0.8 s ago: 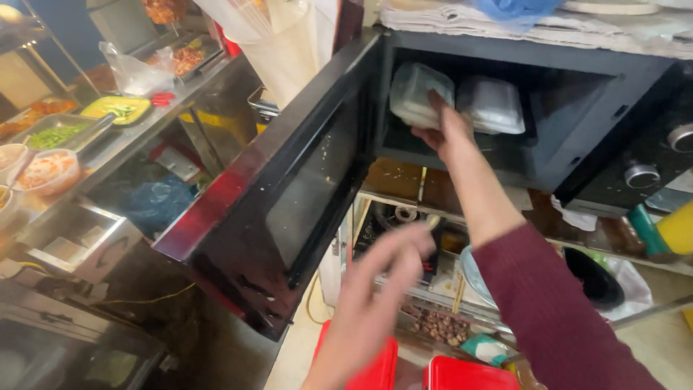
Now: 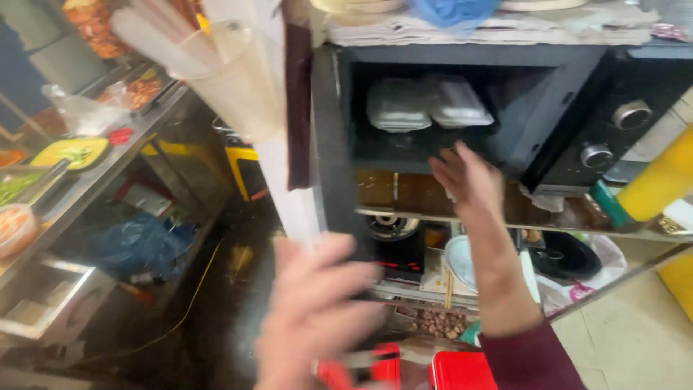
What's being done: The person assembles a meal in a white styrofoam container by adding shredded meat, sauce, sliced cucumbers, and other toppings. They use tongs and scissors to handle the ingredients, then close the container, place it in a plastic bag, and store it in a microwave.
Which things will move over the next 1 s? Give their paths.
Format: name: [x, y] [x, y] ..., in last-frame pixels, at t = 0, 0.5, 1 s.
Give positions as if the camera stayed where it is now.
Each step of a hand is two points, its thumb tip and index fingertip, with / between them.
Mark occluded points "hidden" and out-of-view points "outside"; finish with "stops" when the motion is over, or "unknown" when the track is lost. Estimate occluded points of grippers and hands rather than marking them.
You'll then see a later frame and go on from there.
black microwave door: [336, 173] [453, 122] [347, 127]
left hand: [381, 361]/[358, 296] [626, 102]/[628, 67] unknown
right hand: [461, 142]/[457, 148] [622, 189]/[618, 184] [305, 206]/[300, 200]

